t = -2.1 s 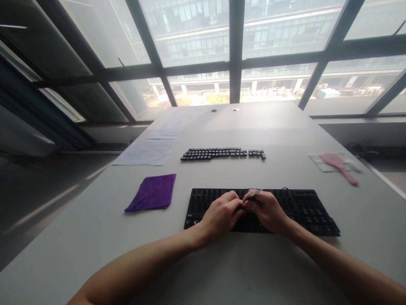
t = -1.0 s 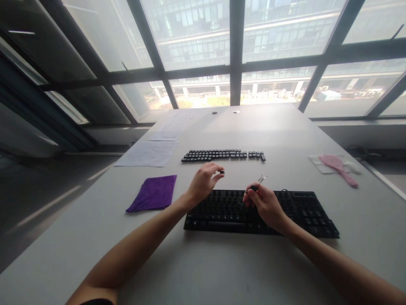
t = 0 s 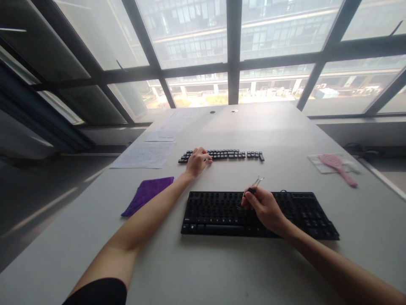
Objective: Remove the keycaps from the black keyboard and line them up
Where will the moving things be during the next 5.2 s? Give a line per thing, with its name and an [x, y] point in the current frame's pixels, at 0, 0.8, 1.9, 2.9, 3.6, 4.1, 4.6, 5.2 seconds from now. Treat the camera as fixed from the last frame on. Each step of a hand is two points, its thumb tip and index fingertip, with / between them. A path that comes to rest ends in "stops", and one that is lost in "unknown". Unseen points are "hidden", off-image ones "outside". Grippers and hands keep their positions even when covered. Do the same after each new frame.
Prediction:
wire keycap puller with black handle: [252, 190] [248, 195] [255, 195] [256, 189] [257, 188] [258, 191] [259, 190] [255, 199]
black keycap: hidden hidden [245, 205] [215, 162] stops
left hand: [211, 161]/[211, 160] [239, 209]/[243, 212] [247, 213]/[247, 206] [217, 165]/[216, 165] [214, 160]/[214, 159] [244, 207]/[249, 207] [244, 209]/[251, 206] [247, 213]/[250, 213]
right hand: [246, 193]/[245, 198] [245, 197]/[250, 205] [249, 199]/[248, 201] [250, 191]/[249, 196] [251, 190]/[250, 196] [253, 194]/[257, 203] [255, 193]/[257, 203] [250, 206]/[252, 212]

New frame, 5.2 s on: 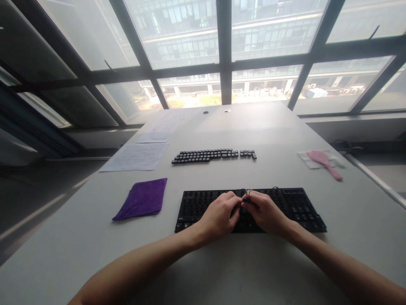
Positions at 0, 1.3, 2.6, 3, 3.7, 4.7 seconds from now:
wire keycap puller with black handle: [247, 197] [255, 189] [257, 187] [255, 191] [259, 200] [265, 191]
black keycap: hidden [247, 199] [209, 159] stops
left hand: [239, 210]/[243, 210] [246, 211]/[252, 207] [211, 159]/[211, 157] [238, 196]/[240, 200] [253, 217]/[251, 210] [253, 210]/[257, 210]
right hand: [243, 203]/[244, 210] [249, 192]/[249, 196] [251, 188]/[251, 197] [251, 194]/[254, 202] [253, 205]/[251, 209] [259, 195]/[258, 200]

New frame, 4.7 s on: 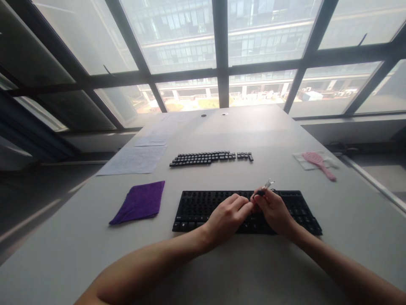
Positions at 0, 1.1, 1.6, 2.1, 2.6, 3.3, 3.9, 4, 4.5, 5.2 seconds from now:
wire keycap puller with black handle: [261, 192] [263, 189] [269, 185] [277, 185] [277, 185] [277, 185] [276, 183] [271, 182] [271, 183] [268, 185]
black keycap: [252, 202] [213, 163] stops
left hand: [249, 211]/[254, 210] [214, 164]/[214, 164] [215, 160]/[215, 158] [261, 219]/[259, 211] [261, 219]/[259, 212] [259, 214]/[258, 212] [254, 213]/[252, 214] [249, 214]/[249, 213] [252, 219]/[253, 214] [248, 198]/[250, 199]
right hand: [255, 196]/[254, 201] [257, 191]/[257, 198] [264, 186]/[261, 191] [273, 184]/[267, 190] [272, 184]/[267, 191] [273, 182]/[267, 190] [272, 180]/[268, 187] [267, 180]/[264, 187] [268, 181]/[264, 188] [264, 182]/[261, 190]

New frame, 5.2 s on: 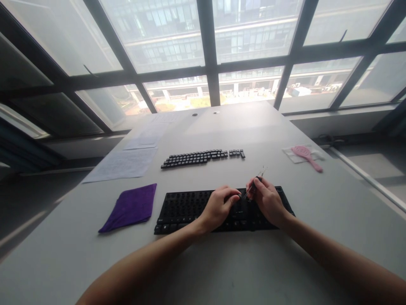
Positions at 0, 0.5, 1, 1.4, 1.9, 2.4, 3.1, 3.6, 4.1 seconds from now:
wire keycap puller with black handle: [258, 180] [253, 185] [245, 204] [246, 205] [244, 202] [243, 201] [243, 201] [242, 202] [255, 180]
black keycap: hidden hidden hidden hidden hidden hidden hidden [233, 204] [215, 168]
left hand: [239, 195]/[242, 196] [234, 191]/[237, 192] [233, 204]/[236, 202] [234, 209]/[236, 205] [235, 208]/[235, 207] [235, 210]/[236, 207] [235, 214]/[238, 209] [236, 215]/[239, 210] [217, 171]/[218, 169]
right hand: [254, 178]/[251, 186] [247, 190]/[246, 193] [243, 208]/[242, 210] [244, 208]/[243, 211] [247, 209]/[246, 210] [245, 207]/[246, 210] [246, 209]/[247, 209] [246, 207]/[248, 211] [245, 181]/[250, 192]

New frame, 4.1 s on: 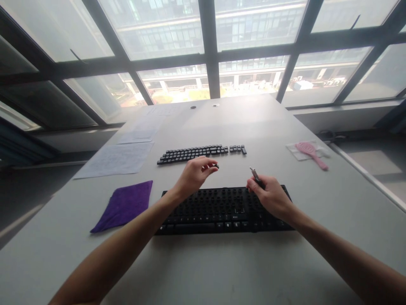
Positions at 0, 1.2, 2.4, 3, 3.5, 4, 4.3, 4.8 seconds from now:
wire keycap puller with black handle: [258, 180] [252, 186] [282, 188] [278, 193] [282, 192] [277, 192] [281, 202] [289, 200]
black keycap: [215, 166] [210, 157] [216, 157] stops
left hand: [217, 169]/[218, 166] [211, 159]/[211, 158] [265, 214]/[266, 213] [265, 212]/[266, 214] [265, 211]/[266, 214] [264, 210]/[265, 213] [267, 213]/[268, 210] [278, 213]/[278, 210]
right hand: [248, 181]/[252, 192] [244, 187]/[249, 198] [276, 192]/[278, 194] [273, 199]/[275, 200] [275, 196]/[276, 198] [273, 198]/[274, 201] [276, 206]/[275, 209] [282, 203]/[280, 207]

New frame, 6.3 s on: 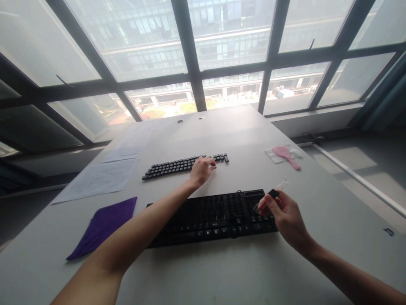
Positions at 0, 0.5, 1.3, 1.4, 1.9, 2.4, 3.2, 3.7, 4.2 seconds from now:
wire keycap puller with black handle: [273, 194] [276, 192] [275, 188] [271, 190] [259, 194] [266, 202] [269, 195] [272, 193] [273, 192]
black keycap: hidden hidden hidden hidden hidden hidden [262, 209] [237, 177] [221, 164]
left hand: [215, 167]/[216, 166] [217, 163]/[216, 164] [225, 170]/[225, 168] [237, 186]/[237, 184] [260, 221]/[252, 211] [262, 218]/[259, 214] [260, 214]/[262, 208] [239, 182]/[239, 178] [222, 167]/[222, 164]
right hand: [265, 196]/[266, 206] [268, 194]/[267, 204] [267, 193]/[268, 197] [264, 194]/[266, 198] [257, 199]/[259, 204] [259, 206]/[260, 212] [263, 199]/[264, 204] [265, 195]/[266, 205] [266, 195]/[265, 204]

